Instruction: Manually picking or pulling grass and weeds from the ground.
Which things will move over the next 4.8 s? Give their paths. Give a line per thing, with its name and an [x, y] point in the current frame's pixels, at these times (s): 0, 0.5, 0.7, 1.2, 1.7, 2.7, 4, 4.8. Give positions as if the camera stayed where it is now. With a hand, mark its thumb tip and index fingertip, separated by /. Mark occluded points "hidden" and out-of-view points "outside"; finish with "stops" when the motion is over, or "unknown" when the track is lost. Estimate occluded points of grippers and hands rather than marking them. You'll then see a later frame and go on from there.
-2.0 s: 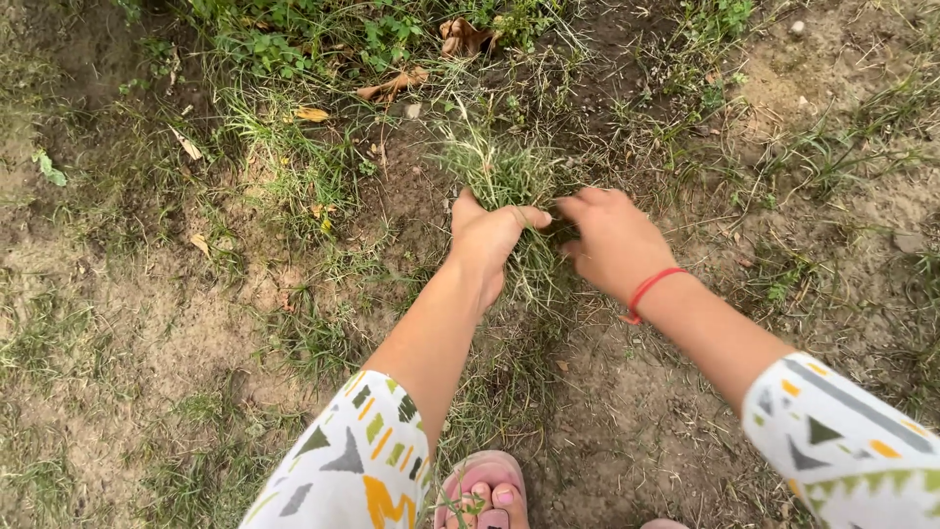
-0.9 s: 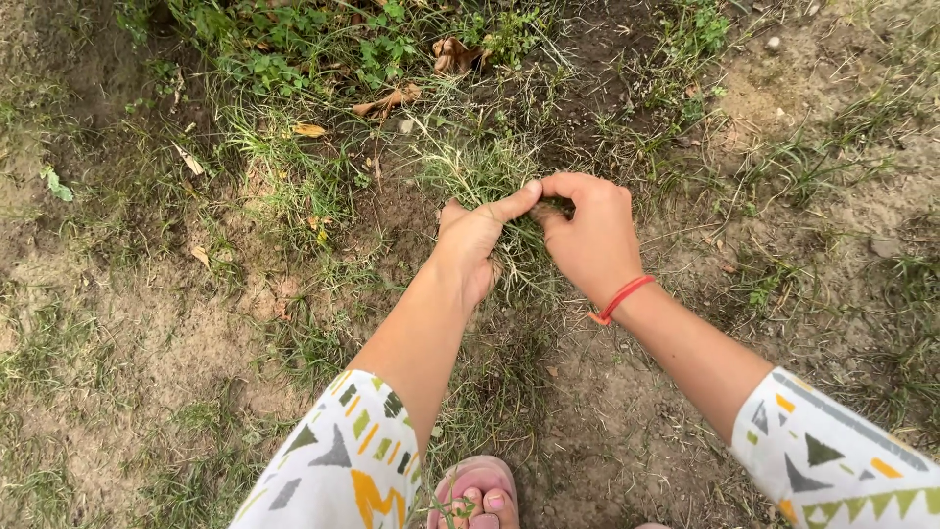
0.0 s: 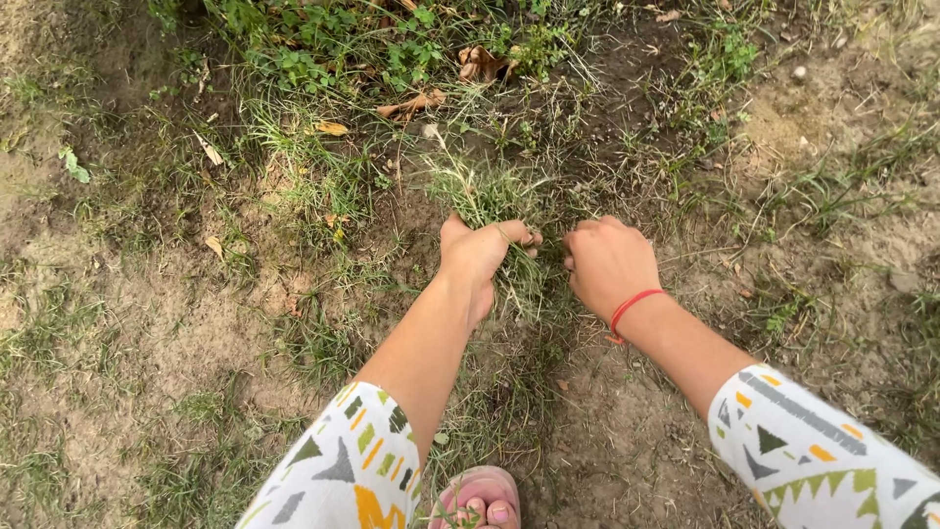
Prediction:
bunch of pulled grass: [496, 216] [496, 232] [507, 230] [515, 223] [492, 225] [566, 161] [766, 142] [747, 118]
left hand: [525, 233]/[490, 212] [524, 257]/[476, 224] [541, 247]/[469, 223] [553, 246]/[500, 223] [525, 247]/[467, 220] [569, 248]/[531, 172] [734, 205]/[723, 144] [733, 188]/[714, 131]
right hand: [574, 261]/[576, 256] [566, 264]/[559, 262] [571, 244]/[559, 236] [576, 244]/[556, 207] [563, 278]/[551, 244] [629, 261]/[613, 254] [805, 262]/[796, 262] [703, 296]/[694, 268]

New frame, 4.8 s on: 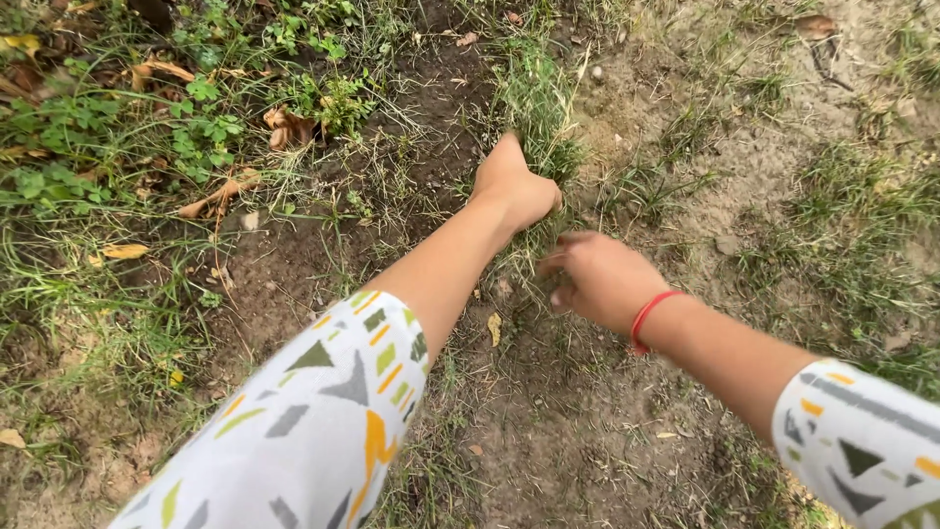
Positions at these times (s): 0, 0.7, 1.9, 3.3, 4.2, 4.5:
bunch of pulled grass: [543, 135] [540, 142] [498, 145] [597, 213] [636, 224] [589, 210]
left hand: [550, 200]/[521, 150] [554, 213]/[520, 152] [500, 213]/[466, 151] [596, 273]/[569, 231] [614, 280]/[598, 228] [571, 267]/[551, 205]
right hand: [556, 305]/[542, 280] [566, 291]/[555, 283] [555, 255]/[550, 248] [649, 291]/[640, 268] [653, 341]/[633, 325] [614, 391]/[581, 366]

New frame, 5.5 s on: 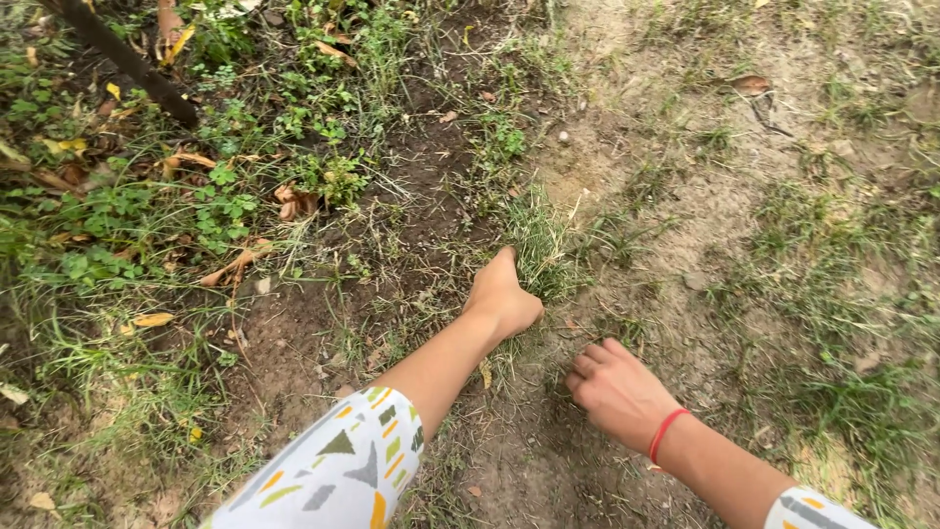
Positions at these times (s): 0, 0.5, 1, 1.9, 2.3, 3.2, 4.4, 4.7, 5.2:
bunch of pulled grass: [539, 253] [541, 228] [521, 214] [496, 261] [514, 257] [469, 286] [456, 307] [452, 303] [449, 312]
left hand: [530, 313]/[509, 251] [573, 280]/[544, 238] [577, 239]/[527, 217] [550, 292]/[475, 279] [561, 287]/[483, 258] [511, 319]/[437, 282] [503, 352]/[435, 306] [500, 345]/[427, 300] [493, 344]/[451, 320]
right hand: [594, 395]/[579, 383] [577, 267]/[575, 247] [568, 276]/[567, 260] [566, 308]/[556, 284] [565, 305]/[563, 291] [538, 374]/[532, 342] [576, 379]/[568, 363] [561, 371]/[540, 364] [518, 350]/[504, 310]

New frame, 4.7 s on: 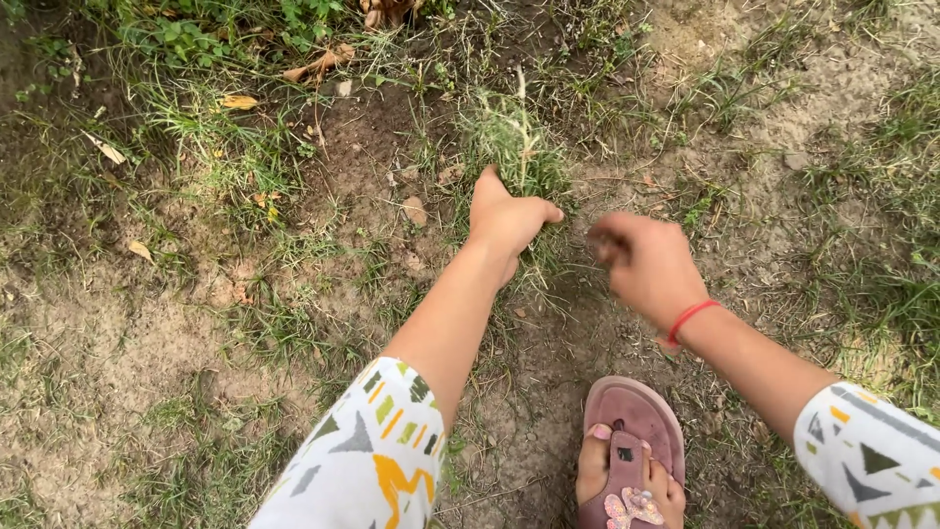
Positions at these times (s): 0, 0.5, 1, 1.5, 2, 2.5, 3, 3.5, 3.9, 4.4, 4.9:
bunch of pulled grass: [514, 169] [510, 177] [464, 171] [456, 177] [492, 176] [548, 157] [539, 166] [518, 166] [515, 167] [524, 169] [531, 168]
left hand: [556, 216]/[489, 165] [549, 213]/[510, 189] [507, 205]/[437, 180] [494, 207]/[422, 183] [532, 212]/[469, 186] [619, 176]/[546, 164] [589, 205]/[513, 182] [567, 203]/[506, 177] [563, 205]/[485, 181] [573, 206]/[497, 180] [581, 210]/[500, 181]
right hand: [611, 254]/[591, 244] [573, 222]/[567, 180] [573, 249]/[568, 239] [548, 264]/[551, 251] [577, 210]/[580, 211] [619, 195]/[605, 181] [673, 194]/[657, 179] [652, 244]/[644, 235] [667, 253]/[638, 238] [697, 204]/[693, 196] [693, 238]/[679, 223]

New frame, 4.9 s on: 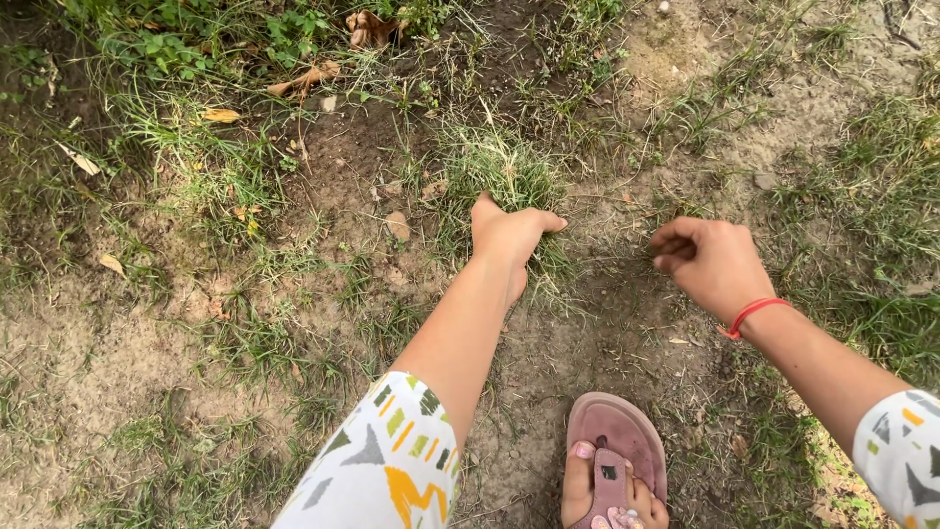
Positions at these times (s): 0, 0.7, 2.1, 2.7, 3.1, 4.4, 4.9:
bunch of pulled grass: [513, 185] [511, 184] [450, 183] [444, 179] [459, 181] [395, 194] [386, 209]
left hand: [560, 227]/[483, 196] [559, 226]/[482, 196] [489, 213]/[434, 193] [485, 205]/[439, 194] [501, 213]/[435, 185] [432, 220]/[384, 200] [422, 237]/[349, 212]
right hand: [667, 257]/[654, 242] [668, 281]/[668, 276] [510, 320]/[473, 316] [527, 305]/[524, 290] [516, 199]/[510, 192] [475, 322]/[436, 323] [475, 324]/[462, 325]

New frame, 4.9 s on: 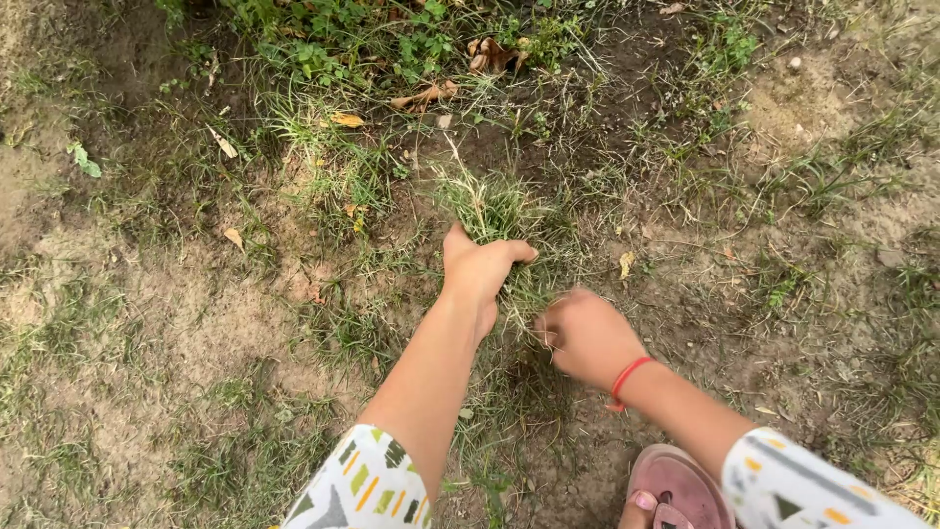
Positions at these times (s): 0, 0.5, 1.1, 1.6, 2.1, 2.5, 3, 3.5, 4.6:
bunch of pulled grass: [496, 223] [581, 218] [578, 210] [523, 216] [525, 224] [559, 222] [558, 211] [523, 216] [538, 228]
left hand: [530, 254]/[459, 223] [634, 212]/[577, 223] [619, 232]/[555, 220] [562, 235]/[492, 222] [562, 246]/[510, 225] [601, 262]/[521, 228] [614, 216]/[516, 226] [560, 232]/[489, 223] [581, 253]/[496, 235]
right hand: [567, 347]/[553, 346] [632, 248]/[629, 231] [606, 344]/[593, 339] [558, 435]/[526, 427] [592, 331]/[581, 327] [622, 254]/[619, 240] [616, 239]/[612, 228] [620, 259]/[611, 247] [603, 270]/[614, 262]

